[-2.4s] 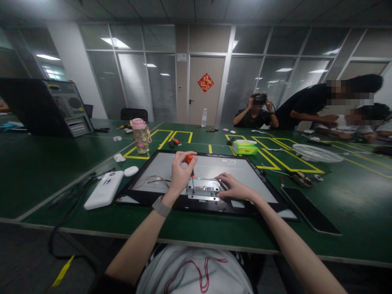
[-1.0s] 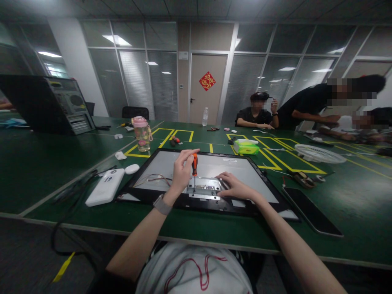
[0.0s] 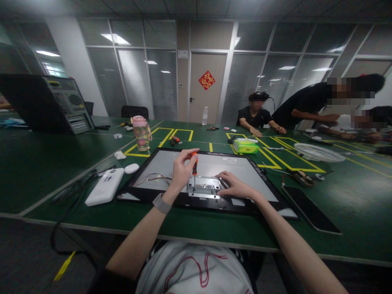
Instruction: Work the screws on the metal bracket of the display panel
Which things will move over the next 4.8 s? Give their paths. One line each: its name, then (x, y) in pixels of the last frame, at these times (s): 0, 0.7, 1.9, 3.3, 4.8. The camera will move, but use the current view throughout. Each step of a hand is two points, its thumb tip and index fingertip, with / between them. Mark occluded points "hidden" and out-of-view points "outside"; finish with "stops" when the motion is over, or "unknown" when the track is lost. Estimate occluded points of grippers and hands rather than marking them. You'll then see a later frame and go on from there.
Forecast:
orange and black screwdriver: (195, 170) (193, 170) (193, 170) (197, 169) (208, 172)
left hand: (197, 155)/(199, 151) (191, 153)/(198, 150) (198, 156)/(200, 152) (201, 164)/(206, 149) (209, 166)/(209, 153)

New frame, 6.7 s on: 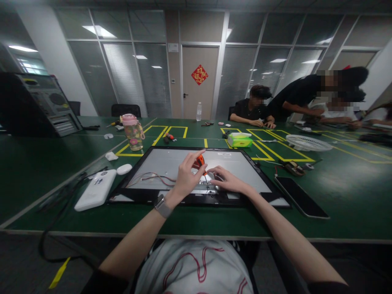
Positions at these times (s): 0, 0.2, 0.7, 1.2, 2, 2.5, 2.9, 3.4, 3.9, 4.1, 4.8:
left hand: (206, 165)/(206, 152) (205, 165)/(206, 151) (209, 170)/(213, 159) (211, 164)/(213, 155) (205, 154)/(211, 149) (206, 155)/(213, 147) (204, 154)/(211, 150) (204, 153)/(207, 150) (203, 154)/(207, 152) (203, 155)/(207, 145) (205, 156)/(213, 149)
right hand: (210, 182)/(206, 174) (212, 186)/(208, 172) (213, 190)/(211, 176) (210, 189)/(211, 175) (215, 189)/(210, 174) stops

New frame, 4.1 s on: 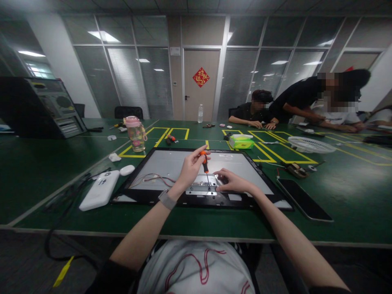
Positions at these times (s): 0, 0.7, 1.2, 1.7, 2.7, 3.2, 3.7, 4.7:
left hand: (205, 156)/(209, 147) (207, 158)/(215, 151) (207, 156)/(211, 146) (212, 161)/(213, 150) (205, 156)/(210, 147) (211, 159)/(212, 150) (208, 158)/(209, 148) (213, 162)/(211, 151)

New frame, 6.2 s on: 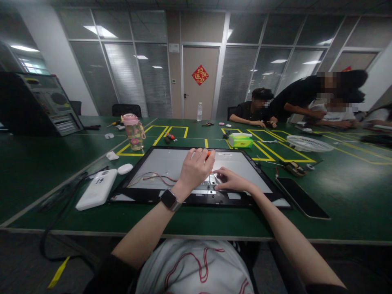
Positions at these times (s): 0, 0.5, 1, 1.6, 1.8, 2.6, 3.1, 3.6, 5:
left hand: (212, 161)/(215, 151) (211, 160)/(214, 150) (213, 158)/(216, 151) (207, 155)/(212, 148) (208, 156)/(210, 150) (207, 155)/(211, 149) (206, 155)/(212, 147) (209, 157)/(212, 148) (205, 156)/(211, 146)

